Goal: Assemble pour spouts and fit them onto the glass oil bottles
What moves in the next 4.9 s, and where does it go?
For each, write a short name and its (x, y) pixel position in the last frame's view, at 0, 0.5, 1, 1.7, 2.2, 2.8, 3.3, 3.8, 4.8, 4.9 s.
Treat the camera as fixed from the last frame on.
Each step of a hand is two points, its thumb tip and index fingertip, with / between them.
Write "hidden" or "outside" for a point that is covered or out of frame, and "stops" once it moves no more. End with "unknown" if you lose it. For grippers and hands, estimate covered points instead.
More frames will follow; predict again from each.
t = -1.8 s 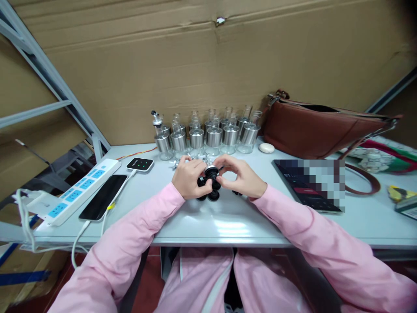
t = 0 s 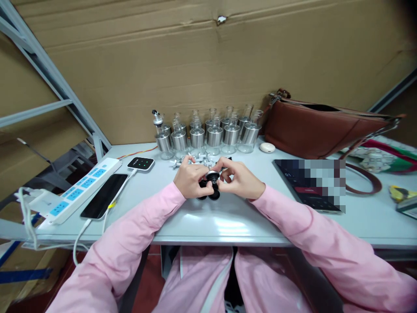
silver pour spout with black stopper: (212, 177) (214, 162) (214, 167) (216, 167) (217, 168) (219, 169) (219, 167) (219, 167) (218, 173) (218, 174)
black spout flip lever: hidden hidden (226, 163) (227, 166) (228, 169) (219, 158) (219, 157) (219, 156) (218, 162) (217, 162)
left hand: (210, 183)/(202, 182) (215, 173)/(212, 163) (219, 177)/(212, 168) (219, 179)/(214, 169) (219, 180)/(214, 170) (221, 182)/(214, 170) (221, 179)/(215, 168) (221, 179)/(215, 168) (220, 185)/(215, 176) (220, 184)/(215, 175)
right hand: (218, 184)/(217, 176) (217, 171)/(215, 164) (232, 162)/(228, 163) (233, 168)/(228, 166) (234, 171)/(233, 171) (222, 162)/(226, 161) (222, 163)/(223, 159) (221, 163)/(223, 159) (216, 168)/(219, 177) (216, 167)/(214, 170)

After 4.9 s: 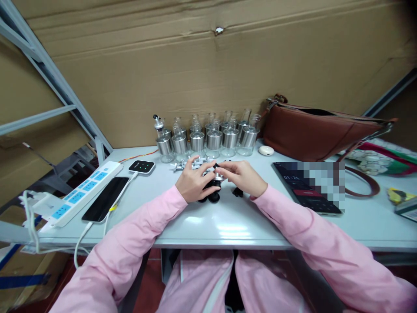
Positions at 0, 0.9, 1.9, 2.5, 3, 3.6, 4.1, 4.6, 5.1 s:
silver pour spout with black stopper: (218, 177) (220, 173) (222, 175) (237, 169) (243, 165) (246, 160) (237, 151) (224, 153) (220, 154)
black spout flip lever: (217, 165) (220, 161) (223, 164) (233, 159) (239, 155) (244, 150) (241, 143) (224, 142) (220, 143)
glass oil bottle with steel sleeve: (180, 145) (180, 145) (180, 145) (179, 142) (180, 142) (228, 203) (219, 197) (219, 200) (221, 202)
left hand: (220, 187)/(214, 177) (219, 188)/(217, 173) (219, 186)/(220, 173) (182, 141)/(182, 126) (181, 133)/(184, 124) (235, 176)/(228, 162) (226, 169)/(213, 155) (226, 173)/(214, 152) (225, 173)/(215, 153)
right hand: (215, 170)/(213, 173) (226, 167)/(215, 167) (224, 161)/(220, 167) (232, 150)/(229, 157) (238, 147)/(234, 155) (246, 140)/(241, 149) (233, 150)/(236, 142) (223, 140)/(225, 138) (222, 146)/(219, 141)

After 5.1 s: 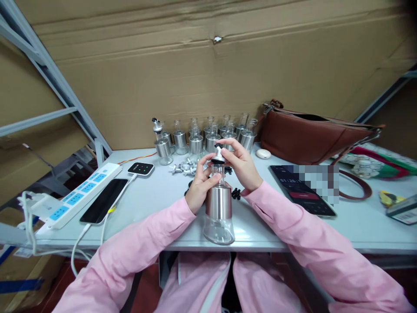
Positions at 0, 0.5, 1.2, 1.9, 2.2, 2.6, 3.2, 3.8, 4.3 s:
silver pour spout with black stopper: (218, 157) (218, 160) (216, 157) (176, 122) stops
black spout flip lever: (218, 146) (217, 149) (214, 147) (173, 114) (175, 118) stops
glass oil bottle with steel sleeve: (219, 203) (216, 203) (215, 202) (180, 144) stops
silver pour spout: hidden hidden hidden hidden hidden hidden (177, 166) (197, 165) (203, 169)
left hand: (223, 175)/(213, 156) (223, 174)/(215, 159) (220, 168)/(211, 159) (181, 130)/(172, 121) (180, 134)/(173, 126) (178, 138)/(174, 126) (179, 166)/(172, 166) (197, 163)/(194, 164) (203, 165)/(197, 169)
right hand: (219, 150)/(217, 144) (218, 155)/(218, 149) (224, 148)/(219, 146) (237, 140)/(231, 139) (235, 143)/(230, 141) (237, 141)/(234, 140) (222, 161)/(217, 161) (213, 172)/(212, 166) (208, 175)/(204, 175)

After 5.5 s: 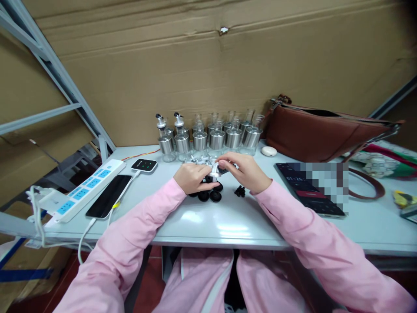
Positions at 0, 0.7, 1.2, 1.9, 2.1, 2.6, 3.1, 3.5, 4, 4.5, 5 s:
small black spout plug: hidden hidden hidden (232, 192) (228, 185) (230, 184) (228, 183) (232, 181) (220, 167) stops
right hand: (219, 162)/(215, 165) (240, 184)/(237, 186) (233, 185)/(231, 188) (231, 189)/(228, 192) (230, 184)/(228, 186) (230, 182)/(227, 183) (231, 181)/(228, 183) (232, 180)/(233, 181) (218, 168)/(229, 168) (218, 165)/(224, 168) (219, 164)/(222, 166)

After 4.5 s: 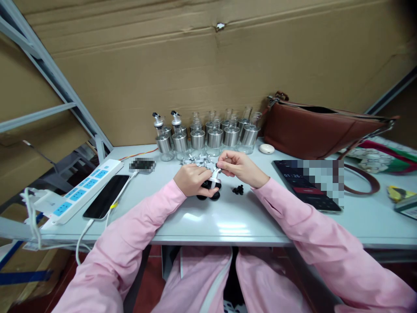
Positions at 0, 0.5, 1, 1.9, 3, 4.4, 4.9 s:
silver pour spout: (215, 177) (215, 177) (215, 177) (211, 175) (222, 164) (223, 148) (221, 155)
small black spout plug: (218, 166) (217, 166) (219, 169) (218, 164) (226, 154) hidden hidden
black round spout stopper: hidden hidden hidden hidden (214, 172) (212, 161) (215, 162)
left hand: (219, 186)/(206, 181) (217, 186)/(207, 181) (217, 186)/(206, 182) (215, 182)/(209, 176) (210, 173)/(215, 172) (208, 166)/(208, 164) (211, 168)/(207, 158)
right hand: (215, 164)/(221, 166) (216, 162)/(220, 164) (217, 159)/(218, 164) (218, 163)/(211, 167) (227, 150)/(219, 158) (232, 143)/(226, 146) (230, 144)/(225, 150)

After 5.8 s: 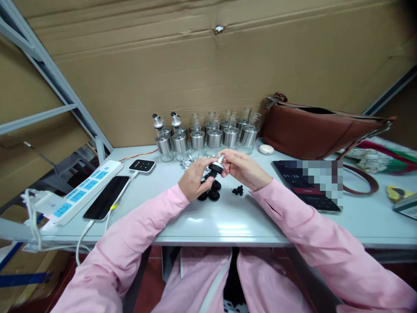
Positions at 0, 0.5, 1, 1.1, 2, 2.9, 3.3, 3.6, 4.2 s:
silver pour spout: (218, 163) (218, 164) (211, 163) (211, 164) (209, 167) (210, 171) (211, 172) (211, 162) (205, 162)
black round spout stopper: (214, 170) (214, 170) (209, 168) (209, 169) (209, 172) (210, 175) (211, 176) (214, 167) (203, 170)
left hand: (212, 177)/(218, 161) (212, 175)/(218, 164) (206, 172)/(214, 161) (208, 173)/(215, 161) (208, 177)/(202, 178) (207, 181)/(201, 180) (209, 181)/(201, 182) (210, 173)/(205, 171) (203, 168)/(209, 164)
right hand: (224, 153)/(220, 159) (223, 154)/(219, 160) (214, 162)/(211, 157) (212, 168)/(210, 160) (214, 176)/(208, 168) (215, 180)/(216, 175) (215, 180)/(215, 175) (217, 173)/(216, 164) (226, 164)/(220, 168)

